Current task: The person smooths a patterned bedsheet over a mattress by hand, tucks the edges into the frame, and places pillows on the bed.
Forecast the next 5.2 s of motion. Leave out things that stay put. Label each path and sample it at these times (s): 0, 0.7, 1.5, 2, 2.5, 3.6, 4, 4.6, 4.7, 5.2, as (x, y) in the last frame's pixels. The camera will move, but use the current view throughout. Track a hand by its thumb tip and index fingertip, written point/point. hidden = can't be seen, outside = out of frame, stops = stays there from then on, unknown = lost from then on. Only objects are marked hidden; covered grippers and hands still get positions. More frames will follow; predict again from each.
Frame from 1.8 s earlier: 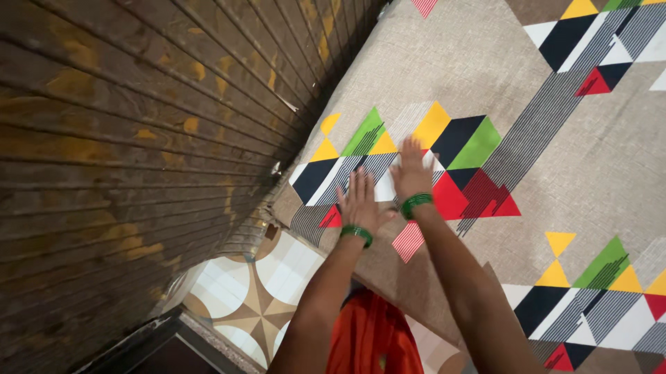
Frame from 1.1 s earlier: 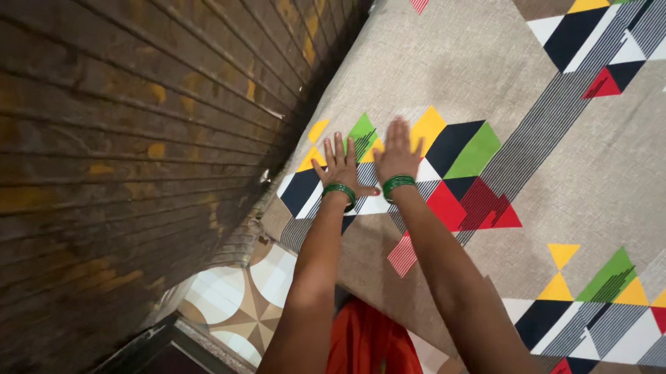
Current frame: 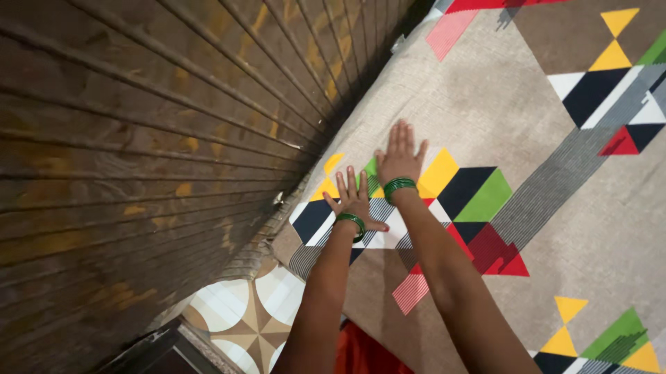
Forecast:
geometric patterned bedsheet: (505, 192) (500, 178) (500, 181) (491, 188) (470, 184) (469, 152) (470, 149) (475, 137) (473, 142) (479, 173)
left hand: (387, 233)/(359, 170) (381, 235)/(353, 173) (387, 224)/(358, 176) (369, 184)/(346, 149) (357, 186)/(334, 150) (354, 181)/(332, 146) (353, 181)/(332, 146) (354, 183)/(332, 146) (354, 184)/(333, 146) (357, 187)/(337, 150)
right hand: (379, 149)/(399, 123) (473, 126)/(512, 110) (409, 137)/(442, 113) (454, 149)/(495, 138) (376, 111)/(403, 90) (359, 83)/(378, 54) (468, 61)/(510, 44) (401, 39)/(426, 12) (392, 46)/(413, 19) (419, 113)/(455, 93)

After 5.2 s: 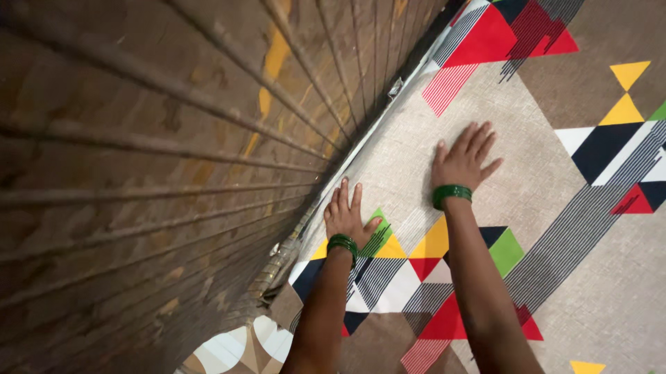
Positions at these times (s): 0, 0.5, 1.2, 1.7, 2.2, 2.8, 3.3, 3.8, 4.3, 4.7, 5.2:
geometric patterned bedsheet: (510, 203) (516, 221) (524, 228) (523, 218) (511, 222) (509, 237) (499, 237) (506, 244) (506, 252) (506, 254) (498, 255)
left hand: (379, 219)/(356, 182) (386, 222)/(364, 185) (394, 212)/(373, 175) (387, 216)/(369, 182) (363, 232)/(344, 204) (359, 234)/(342, 206) (355, 234)/(339, 205) (355, 233)/(340, 203) (360, 228)/(349, 201) (343, 240)/(335, 221) (337, 256)/(323, 239)
right hand: (442, 143)/(477, 122) (378, 166)/(389, 137) (414, 191)/(437, 168) (403, 181)/(419, 155) (378, 192)/(387, 165) (414, 237)/(432, 215) (360, 226)/(374, 198) (406, 236)/(432, 215) (370, 234)/(380, 207) (368, 247)/(378, 219) (365, 276)/(383, 252)

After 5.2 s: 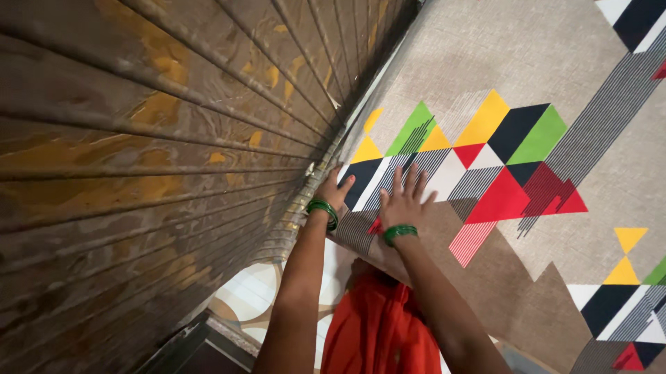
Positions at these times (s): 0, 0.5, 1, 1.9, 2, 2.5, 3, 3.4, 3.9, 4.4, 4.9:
geometric patterned bedsheet: (515, 161) (506, 180) (493, 169) (513, 181) (517, 185) (522, 203) (549, 212) (531, 219) (505, 218) (486, 222) (478, 219)
left hand: (353, 178)/(339, 165) (350, 180)/(346, 173) (344, 206)/(329, 178) (339, 216)/(317, 190) (337, 218)/(316, 192) (356, 243)/(348, 214) (349, 264)/(336, 233) (371, 279)/(366, 244) (333, 288)/(338, 256) (307, 265)/(301, 232) (303, 261)/(309, 233)
right hand: (382, 191)/(399, 168) (354, 194)/(364, 169) (359, 209)/(376, 186) (363, 223)/(381, 198) (389, 224)/(413, 206) (354, 242)/(367, 216) (403, 270)/(417, 245) (402, 275)/(420, 251) (354, 294)/(361, 264) (350, 274)/(373, 249) (307, 284)/(316, 251)

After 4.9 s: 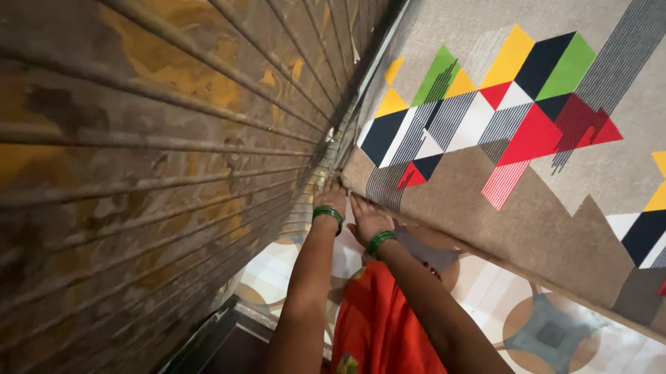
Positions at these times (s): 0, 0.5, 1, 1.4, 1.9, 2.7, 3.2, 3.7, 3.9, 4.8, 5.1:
geometric patterned bedsheet: (520, 130) (504, 134) (530, 133) (547, 143) (577, 164) (607, 190) (609, 199) (608, 201) (603, 196) (633, 182) (641, 175)
left hand: (340, 208)/(343, 181) (332, 193)/(333, 179) (336, 178)/(329, 163) (405, 196)/(405, 165) (414, 211)/(405, 174) (471, 249)/(478, 207) (477, 259)/(479, 218) (522, 275)/(541, 233) (517, 280)/(534, 235) (509, 282)/(523, 234) (509, 281)/(523, 234)
right hand: (350, 227)/(354, 193) (329, 224)/(342, 184) (360, 211)/(366, 192) (413, 194)/(440, 173) (450, 229)/(486, 221) (523, 247)/(565, 254) (534, 255)/(574, 267) (571, 256)/(615, 264) (574, 272)/(615, 287) (652, 288)/outside outside

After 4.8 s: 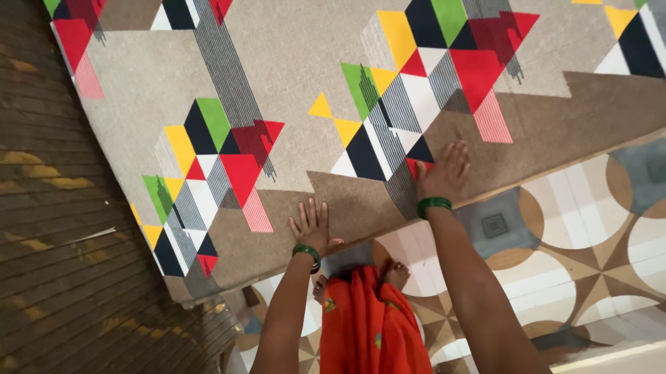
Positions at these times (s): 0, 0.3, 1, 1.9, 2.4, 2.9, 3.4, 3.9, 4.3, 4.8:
geometric patterned bedsheet: (333, 114) (332, 106) (332, 81) (350, 84) (383, 61) (395, 57) (391, 67) (390, 69) (395, 61) (416, 35)
left hand: (344, 243)/(323, 203) (342, 242)/(322, 203) (337, 244)/(318, 206) (451, 122)/(428, 88) (487, 103)/(471, 64) (465, 115)/(455, 75) (451, 122)/(437, 83) (447, 125)/(431, 88) (474, 101)/(452, 70) (494, 84)/(475, 53)
right hand: (419, 162)/(453, 144) (456, 147)/(497, 150) (424, 125)/(452, 99) (460, 135)/(493, 119) (467, 134)/(499, 118) (458, 96)/(479, 74) (511, 86)/(534, 59) (511, 89)/(535, 64) (514, 96)/(537, 71) (503, 93)/(527, 68)

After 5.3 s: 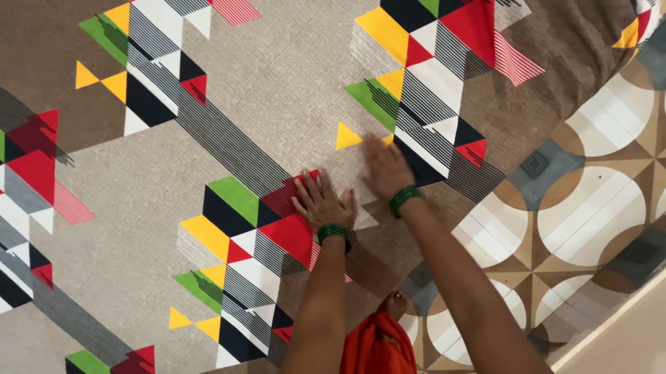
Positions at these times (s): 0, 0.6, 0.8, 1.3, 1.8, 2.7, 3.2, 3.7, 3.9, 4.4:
geometric patterned bedsheet: (260, 166) (260, 168) (262, 168) (273, 175) (272, 184) (279, 149) (290, 133) (331, 154) (345, 153) (372, 161)
left hand: (349, 190)/(319, 169) (350, 190)/(320, 169) (349, 191)/(320, 170) (346, 191)/(315, 171) (348, 192)/(318, 172) (353, 192)/(325, 169) (356, 188)/(328, 167) (438, 184)/(394, 167) (447, 180)/(402, 161) (457, 178)/(409, 159)
right hand: (360, 171)/(364, 139) (444, 132)/(466, 104) (410, 163)/(432, 131) (397, 190)/(408, 159) (462, 159)/(486, 130) (436, 133)/(449, 102) (435, 131)/(449, 99) (445, 142)/(462, 108) (449, 162)/(448, 128) (512, 119)/(519, 81)

